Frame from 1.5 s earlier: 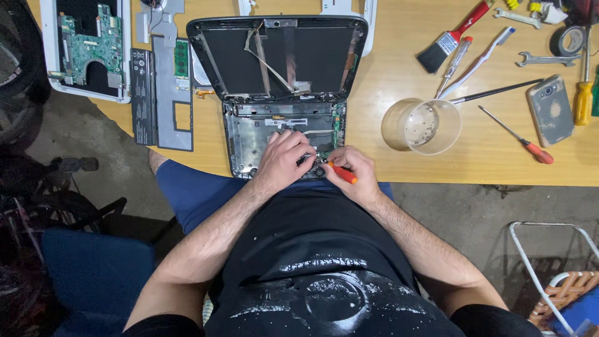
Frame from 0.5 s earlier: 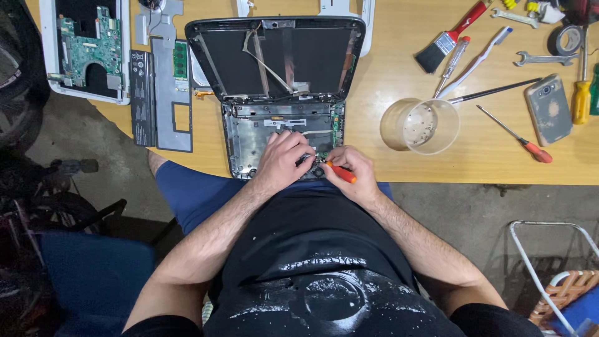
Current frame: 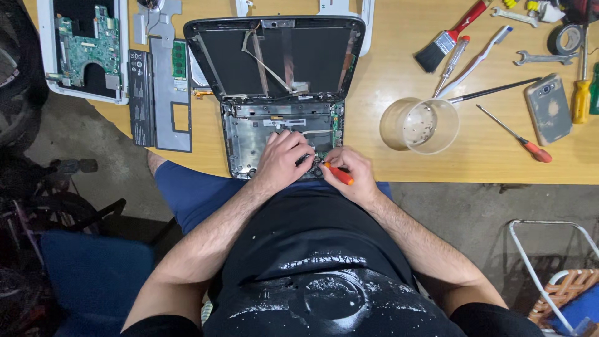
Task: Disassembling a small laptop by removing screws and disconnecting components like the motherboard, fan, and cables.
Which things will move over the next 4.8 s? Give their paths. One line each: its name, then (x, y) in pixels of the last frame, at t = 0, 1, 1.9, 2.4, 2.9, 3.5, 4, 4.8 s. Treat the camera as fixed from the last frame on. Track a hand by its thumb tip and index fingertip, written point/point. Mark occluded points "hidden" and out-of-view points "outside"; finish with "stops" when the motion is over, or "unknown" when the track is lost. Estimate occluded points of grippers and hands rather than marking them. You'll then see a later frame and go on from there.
small orange-red screwdriver with yellow trim: (339, 173) (388, 170) (348, 172) (348, 170) (337, 183) (331, 184) (350, 183) (342, 179)
right hand: (321, 167)/(335, 169) (369, 158)/(376, 164) (331, 169)/(341, 167) (332, 164)/(342, 163) (322, 175)/(331, 178) (319, 176)/(329, 180) (331, 177)/(342, 178) (327, 172)/(338, 173)

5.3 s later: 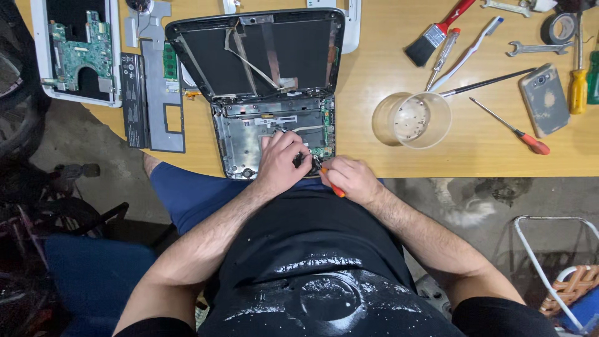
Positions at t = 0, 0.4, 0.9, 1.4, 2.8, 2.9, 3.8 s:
small orange-red screwdriver with yellow trim: (331, 183) (332, 183) (376, 164) (354, 165) (357, 152) stops
right hand: (319, 172)/(330, 176) (320, 170)/(330, 175) (356, 156)/(369, 158) (338, 161)/(348, 160) (338, 152)/(354, 147) stops

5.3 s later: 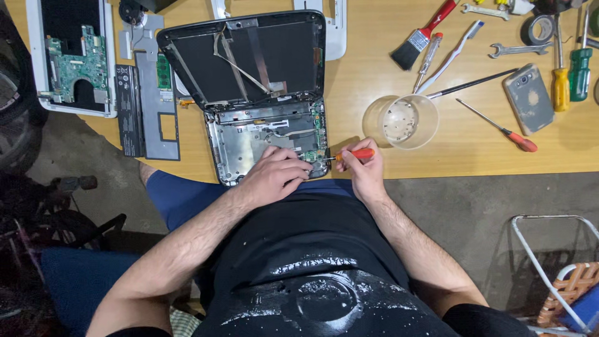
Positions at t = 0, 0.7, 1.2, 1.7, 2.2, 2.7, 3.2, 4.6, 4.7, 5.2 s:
small orange-red screwdriver with yellow trim: (357, 154) (343, 159) (335, 162) (327, 162) (326, 162) (314, 161) (308, 156) hidden hidden (302, 154)
left hand: (303, 177)/(304, 177) (300, 169)/(301, 161) (301, 181)/(297, 161) (299, 176)/(295, 159) (299, 173)/(296, 160) (298, 174)/(293, 160) stops
right hand: (344, 151)/(355, 149) (326, 160)/(340, 154) (320, 162)/(329, 158) (313, 161)/(318, 160) (313, 161)/(317, 160) (307, 160)/(309, 155) (305, 157)/(323, 157) (305, 155)/(306, 148) (301, 159)/(300, 152) (301, 158)/(301, 154)

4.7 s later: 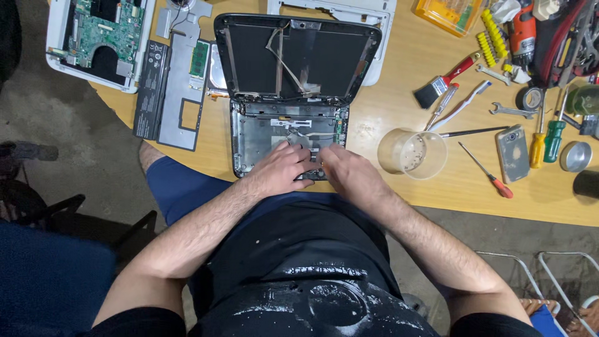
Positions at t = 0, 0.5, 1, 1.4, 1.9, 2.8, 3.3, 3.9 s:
small orange-red screwdriver with yellow trim: hidden (324, 165) hidden hidden hidden (339, 167) (349, 168) (350, 169)
left hand: (315, 184)/(311, 169) (315, 184)/(310, 169) (314, 184)/(308, 169) (313, 184)/(308, 169) (314, 183)/(310, 169) (317, 182)/(316, 169) (315, 180)/(319, 169) (317, 161)/(316, 160)
right hand: (322, 169)/(324, 162) (322, 168)/(323, 164) (326, 165)/(326, 161) (329, 165)/(329, 158) (330, 167)/(329, 159) (333, 170)/(333, 164) (338, 167)/(338, 163) (337, 167)/(338, 164)

